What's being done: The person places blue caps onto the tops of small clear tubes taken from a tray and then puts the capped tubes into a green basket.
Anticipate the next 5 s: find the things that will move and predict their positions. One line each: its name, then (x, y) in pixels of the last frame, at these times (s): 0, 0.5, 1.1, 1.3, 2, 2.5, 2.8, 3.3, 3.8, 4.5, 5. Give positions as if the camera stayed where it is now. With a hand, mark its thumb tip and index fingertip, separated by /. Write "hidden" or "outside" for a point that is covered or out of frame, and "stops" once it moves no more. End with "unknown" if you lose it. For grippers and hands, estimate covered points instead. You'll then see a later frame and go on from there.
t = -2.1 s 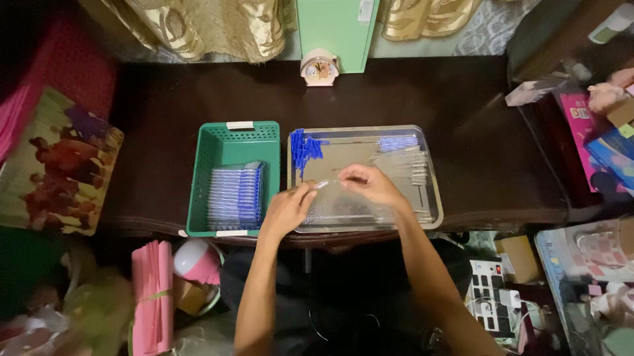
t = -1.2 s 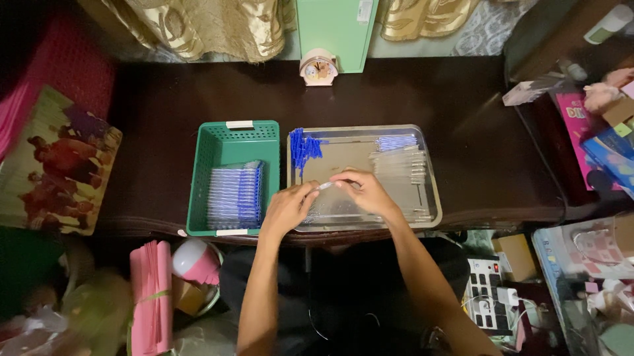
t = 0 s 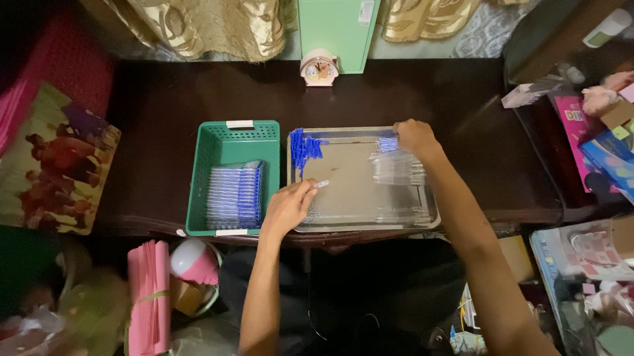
thin ink refill: hidden hidden hidden (369, 137) (344, 176) (342, 179) (336, 180) (321, 184) hidden hidden hidden
right hand: (401, 138)/(397, 134) (401, 138)/(401, 139) (399, 133)/(400, 135) (381, 146)/(373, 139) (358, 176)/(342, 176) (359, 177)/(346, 179) (353, 181)/(342, 180) (338, 159)/(333, 159) (314, 148)/(318, 145) (313, 148)/(321, 148) (318, 140)/(319, 144)

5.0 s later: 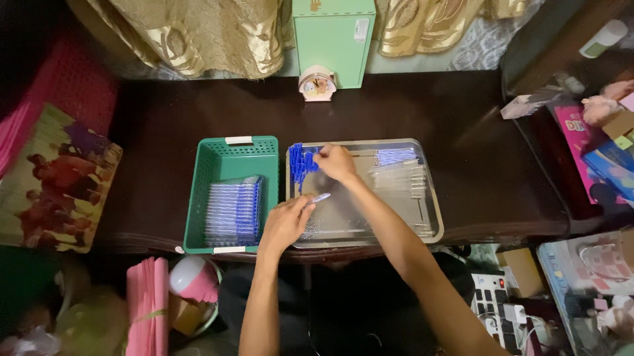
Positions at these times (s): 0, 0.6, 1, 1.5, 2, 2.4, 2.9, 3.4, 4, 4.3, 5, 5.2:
clear plastic tube: (316, 200) (316, 200) (316, 200) (316, 199) (316, 200) (314, 203) (313, 205) (242, 224) (230, 231) (231, 232) hidden hidden
blue cap: (317, 156) (336, 179) (339, 182) (341, 186) (335, 192) (325, 198) (329, 202) (262, 222) (248, 229) (248, 231) hidden hidden
left hand: (312, 206)/(312, 203) (312, 207)/(313, 202) (312, 207)/(313, 202) (313, 207)/(311, 207) (313, 207)/(313, 205) (313, 207)/(315, 202) (311, 209)/(315, 204) (232, 238)/(239, 224) (227, 235)/(228, 237) (228, 232)/(228, 233) stops
right hand: (318, 155)/(320, 159) (333, 184)/(334, 170) (335, 188)/(342, 172) (336, 191)/(340, 176) (334, 196)/(336, 176) (325, 203)/(322, 184) (334, 208)/(330, 194) (389, 218)/(383, 198) (418, 217)/(412, 208) (418, 217)/(412, 209) (418, 221)/(413, 214) (421, 219)/(415, 214)

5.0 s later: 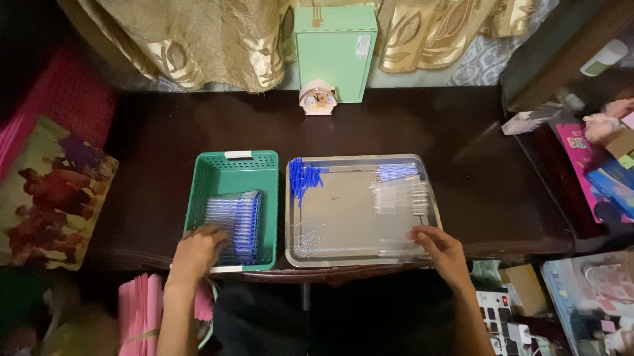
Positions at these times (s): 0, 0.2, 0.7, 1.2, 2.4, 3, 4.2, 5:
clear plastic tube: hidden hidden hidden hidden hidden (317, 195) (305, 220) (308, 221)
left hand: (224, 245)/(227, 241) (222, 245)/(227, 241) (309, 204)/(312, 202) (398, 209)/(401, 198) (398, 203)/(398, 199) (309, 214)/(318, 199) (304, 230)/(307, 218) (306, 231)/(310, 221)
right hand: (417, 235)/(412, 228) (421, 234)/(414, 228) (426, 230)/(421, 224) (450, 243)/(443, 239) (424, 239)/(418, 232) (350, 247)/(344, 232) (319, 230)/(319, 222) (325, 212)/(317, 205)

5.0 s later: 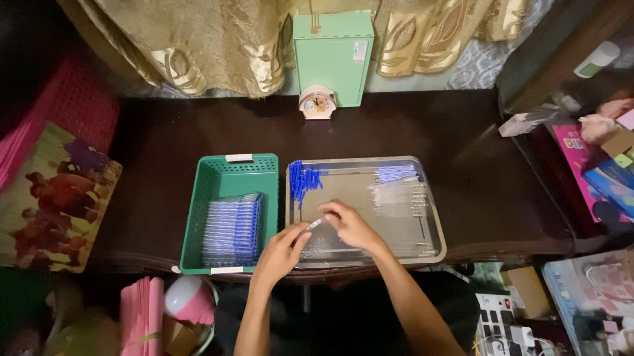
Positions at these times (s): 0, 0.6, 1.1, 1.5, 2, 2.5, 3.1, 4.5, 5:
right hand: (327, 218)/(319, 210) (336, 215)/(333, 209) (334, 219)/(331, 212) (342, 214)/(335, 200) (395, 173)/(390, 166) (397, 170)/(393, 168) (397, 169)/(398, 168) (375, 220)/(336, 210) (360, 216)/(330, 214)

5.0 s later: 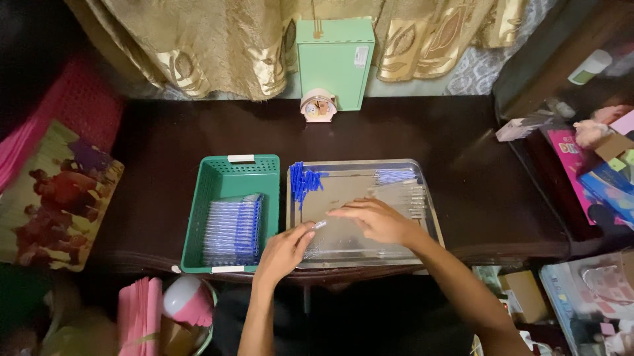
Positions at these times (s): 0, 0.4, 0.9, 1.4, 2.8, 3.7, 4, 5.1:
thin ink refill: (337, 217) (333, 220) (329, 221) (331, 221) (320, 225) hidden hidden hidden
blue cap: hidden hidden hidden hidden hidden (316, 177) (324, 172) (341, 218)
right hand: (360, 217)/(330, 215) (361, 223)/(331, 219) (353, 220)/(325, 216) (354, 220)/(327, 213) (321, 181)/(324, 177) (315, 179)/(319, 180) (323, 176)/(326, 174) (346, 217)/(343, 214)

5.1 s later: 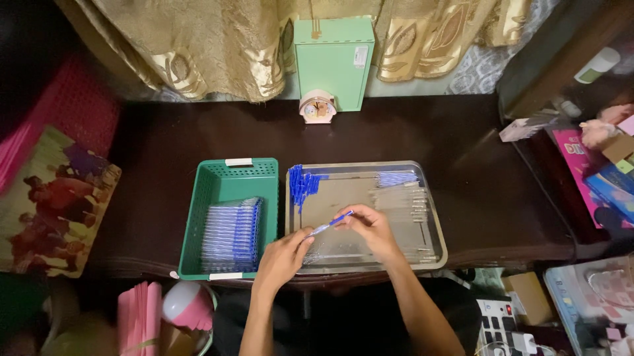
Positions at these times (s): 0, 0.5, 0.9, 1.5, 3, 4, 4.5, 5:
clear plastic tube: (315, 231) (315, 233) (315, 233) (315, 235) (239, 229) (227, 251) (228, 252) hidden
blue cap: (342, 218) (339, 220) (338, 222) (336, 226) (255, 220) (244, 251) stops
left hand: (311, 240)/(314, 233) (312, 241)/(315, 234) (312, 242)/(315, 234) (312, 242)/(314, 237) (224, 250)/(234, 226) (217, 263)/(227, 254) (218, 260)/(223, 255) (228, 258)/(228, 253)
right hand: (347, 217)/(343, 214) (343, 220)/(340, 215) (342, 223)/(339, 219) (339, 228)/(337, 219) (355, 245)/(349, 235) (399, 250)/(394, 243) (399, 253)/(394, 247) (403, 252)/(396, 249)

